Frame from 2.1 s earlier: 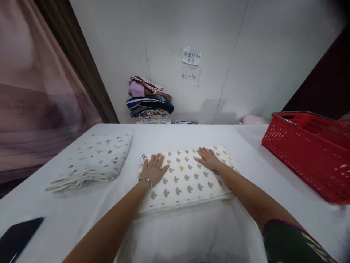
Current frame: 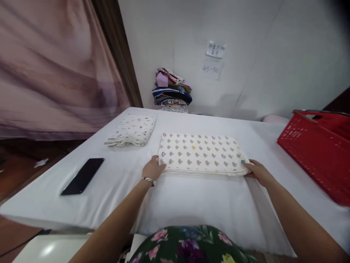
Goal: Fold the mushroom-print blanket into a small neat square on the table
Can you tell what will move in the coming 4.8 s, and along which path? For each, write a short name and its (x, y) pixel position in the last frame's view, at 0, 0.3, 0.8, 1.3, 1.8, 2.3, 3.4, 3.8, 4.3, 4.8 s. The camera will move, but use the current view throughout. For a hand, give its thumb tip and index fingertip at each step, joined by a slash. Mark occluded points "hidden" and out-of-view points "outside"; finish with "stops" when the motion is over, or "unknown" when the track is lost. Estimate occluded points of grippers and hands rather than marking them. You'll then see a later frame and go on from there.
cream mushroom-print blanket: (201, 153) (204, 154) (206, 157) (206, 156) (207, 158) (205, 158) (196, 167) (203, 162) (225, 162) (224, 166)
left hand: (164, 164)/(158, 157) (164, 164)/(158, 155) (167, 172)/(162, 159) (164, 171)/(160, 161) (165, 169)/(158, 160) (166, 167)/(160, 158) (160, 153)/(156, 154) (169, 136)/(170, 136) unknown
right hand: (242, 164)/(245, 161) (247, 163)/(250, 158) (249, 167)/(252, 161) (221, 170)/(219, 163) (192, 178)/(190, 166) (172, 176)/(167, 167) (165, 198)/(159, 191) (197, 188)/(195, 179) (254, 162)/(251, 159) (250, 167)/(249, 164)

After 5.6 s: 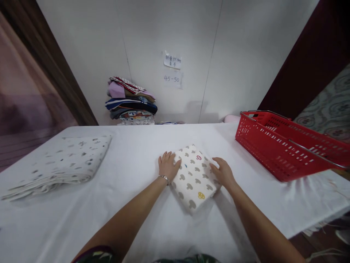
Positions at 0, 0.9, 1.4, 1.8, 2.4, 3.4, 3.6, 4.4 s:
cream mushroom-print blanket: (193, 176) (191, 176) (190, 176) (190, 177) (193, 175) (157, 170) (156, 171) (151, 170)
left hand: (180, 160)/(176, 155) (191, 176)/(189, 166) (190, 177)/(189, 166) unknown
right hand: (212, 164)/(211, 159) (202, 155)/(204, 158) (191, 163)/(190, 153) (188, 158)/(189, 149) (209, 160)/(209, 156) (165, 199)/(167, 185) (182, 178)/(181, 175) (181, 154)/(182, 156)

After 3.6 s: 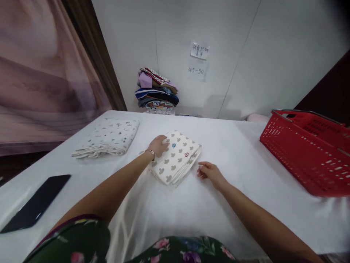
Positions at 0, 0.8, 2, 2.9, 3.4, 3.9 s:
left hand: (168, 144)/(167, 139) (179, 182)/(179, 171) (178, 178)/(178, 172) (181, 172)/(182, 165) (183, 174)/(185, 162) (182, 168)/(182, 162)
right hand: (199, 167)/(198, 165) (199, 146)/(200, 148) (201, 151)/(202, 146) (202, 152)/(197, 149) (203, 150)/(200, 150) (203, 152)/(200, 153)

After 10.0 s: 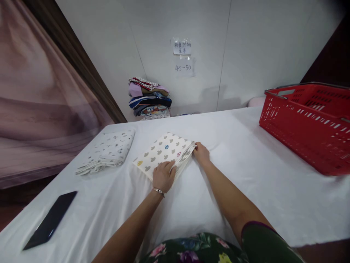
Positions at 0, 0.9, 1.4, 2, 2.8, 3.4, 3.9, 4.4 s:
left hand: (174, 167)/(175, 162) (174, 167)/(175, 162) (174, 167)/(175, 162) (176, 170)/(176, 163) (173, 178)/(171, 169) (167, 182)/(168, 177) (171, 185)/(169, 177) (166, 182)/(168, 177)
right hand: (195, 148)/(194, 145) (197, 149)/(193, 147) (196, 149)/(194, 148) (196, 149)/(193, 147) (199, 145)/(198, 140) (196, 147)/(195, 147) (196, 147)/(196, 145) (189, 150)/(193, 156)

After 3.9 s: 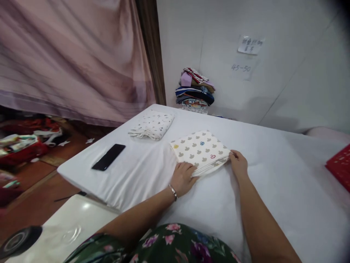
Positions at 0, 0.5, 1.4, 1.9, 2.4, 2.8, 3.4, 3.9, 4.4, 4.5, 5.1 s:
left hand: (197, 177)/(197, 168) (193, 172)/(196, 169) (200, 174)/(200, 166) (201, 173)/(201, 169) (195, 193)/(199, 185) (172, 163)/(176, 159) (184, 151)/(182, 142) (198, 159)/(195, 146) (197, 154)/(195, 145) (198, 152)/(198, 147) (206, 163)/(204, 164)
right hand: (230, 153)/(229, 151) (222, 154)/(224, 161) (218, 156)/(222, 161) (218, 158)/(222, 163) (206, 150)/(206, 146) (200, 158)/(204, 150) (210, 147)/(214, 141) (195, 137)/(199, 131) (225, 136)/(223, 136) (229, 148)/(227, 149) (215, 163)/(216, 165)

